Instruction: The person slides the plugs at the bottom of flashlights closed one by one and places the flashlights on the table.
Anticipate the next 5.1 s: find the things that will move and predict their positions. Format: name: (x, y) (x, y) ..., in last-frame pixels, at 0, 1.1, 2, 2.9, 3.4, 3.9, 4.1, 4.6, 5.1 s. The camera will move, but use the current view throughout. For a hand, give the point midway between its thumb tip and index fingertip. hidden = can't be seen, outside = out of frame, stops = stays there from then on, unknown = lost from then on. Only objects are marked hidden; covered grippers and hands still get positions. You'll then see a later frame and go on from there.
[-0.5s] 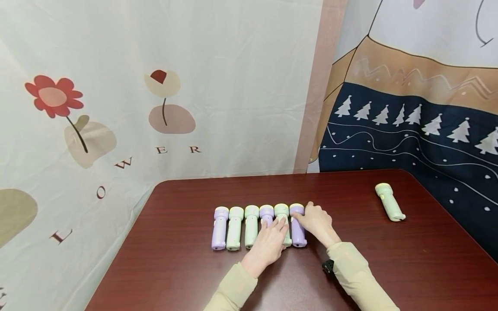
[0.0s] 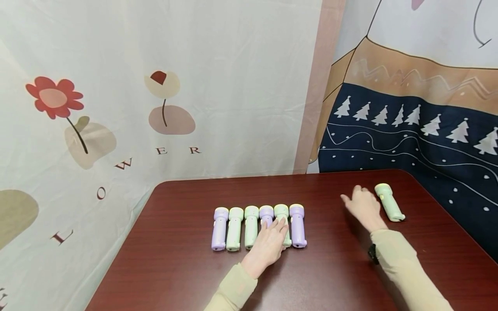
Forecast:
pale green flashlight: (389, 203) (389, 203) (383, 202) (358, 204) (344, 205) (332, 206) (327, 207) (314, 207) (308, 209)
right hand: (343, 195) (381, 199) (377, 199) (351, 198) (336, 198) (325, 200) (320, 200) (307, 202) (302, 203)

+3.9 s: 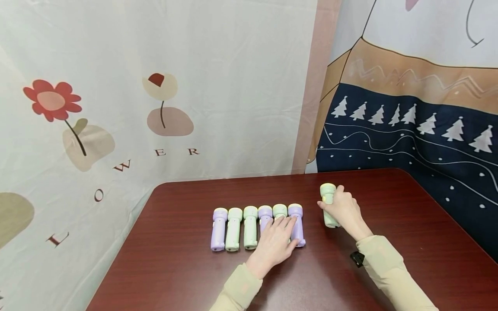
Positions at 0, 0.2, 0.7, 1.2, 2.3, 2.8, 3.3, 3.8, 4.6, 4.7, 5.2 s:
pale green flashlight: (330, 206) (325, 206) (313, 207) (306, 208) (304, 208) (305, 208) (305, 208) (306, 210) (314, 220) (315, 223) (314, 226)
left hand: (291, 229) (293, 228) (299, 222) (299, 222) (297, 227) (296, 227) (296, 227) (296, 225) (296, 235) stops
right hand: (323, 199) (318, 200) (305, 201) (300, 202) (297, 202) (297, 202) (298, 202) (299, 203) (308, 213) (309, 215) (308, 219)

